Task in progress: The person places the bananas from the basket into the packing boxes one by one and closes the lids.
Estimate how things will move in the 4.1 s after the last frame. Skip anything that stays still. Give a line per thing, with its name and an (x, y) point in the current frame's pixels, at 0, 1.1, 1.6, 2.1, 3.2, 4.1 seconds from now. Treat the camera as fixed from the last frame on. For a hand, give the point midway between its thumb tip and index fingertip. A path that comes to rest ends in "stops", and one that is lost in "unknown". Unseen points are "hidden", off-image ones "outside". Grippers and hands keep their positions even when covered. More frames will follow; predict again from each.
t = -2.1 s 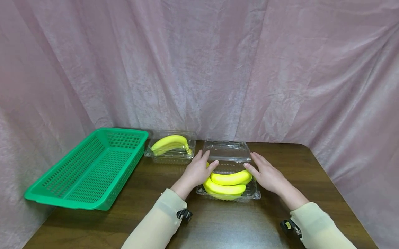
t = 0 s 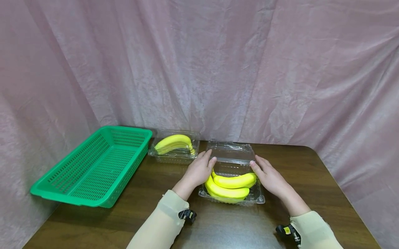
left hand: (211, 153) (210, 153) (211, 150) (211, 149) (210, 146) (207, 142)
right hand: (251, 158) (254, 158) (255, 156) (255, 155) (255, 153) (258, 150)

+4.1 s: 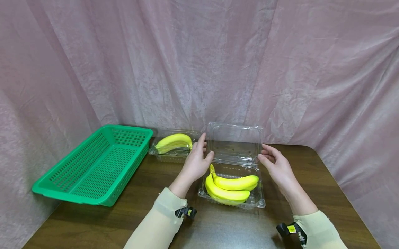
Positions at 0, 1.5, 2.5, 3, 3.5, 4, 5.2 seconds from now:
left hand: (207, 142) (207, 143) (206, 148) (205, 150) (206, 150) (206, 155) (208, 163)
right hand: (258, 150) (258, 148) (262, 153) (263, 157) (265, 159) (263, 162) (256, 169)

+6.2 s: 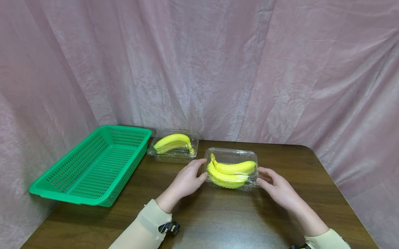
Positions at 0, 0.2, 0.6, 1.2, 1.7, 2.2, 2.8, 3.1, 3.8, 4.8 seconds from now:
left hand: (205, 166) (205, 166) (204, 168) (203, 168) (203, 167) (202, 173) (200, 178) stops
right hand: (254, 173) (254, 174) (254, 174) (256, 174) (256, 178) (256, 183) (256, 182) (257, 183) (258, 184) (255, 180)

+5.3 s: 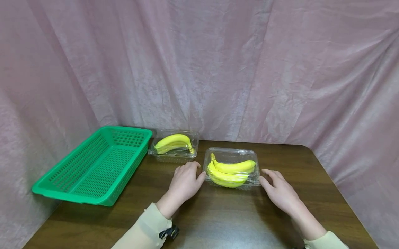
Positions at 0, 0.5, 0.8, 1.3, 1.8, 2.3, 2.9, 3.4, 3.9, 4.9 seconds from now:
clear plastic clamshell box with bananas: (231, 168) (231, 168) (231, 168) (231, 168) (232, 168) (231, 167) (229, 164) (229, 161) (227, 159) (225, 153)
left hand: (201, 170) (206, 171) (210, 175) (213, 179) (214, 181) (214, 181) (213, 177) (213, 174) (212, 170) (211, 163)
right hand: (257, 172) (252, 174) (248, 179) (247, 185) (247, 186) (247, 184) (245, 180) (244, 176) (242, 172) unknown

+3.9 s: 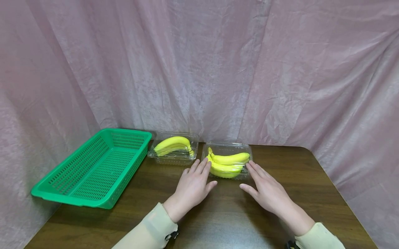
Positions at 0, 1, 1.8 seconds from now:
clear plastic clamshell box with bananas: (227, 160) (225, 154) (224, 152)
left hand: (212, 172) (210, 165) (210, 161)

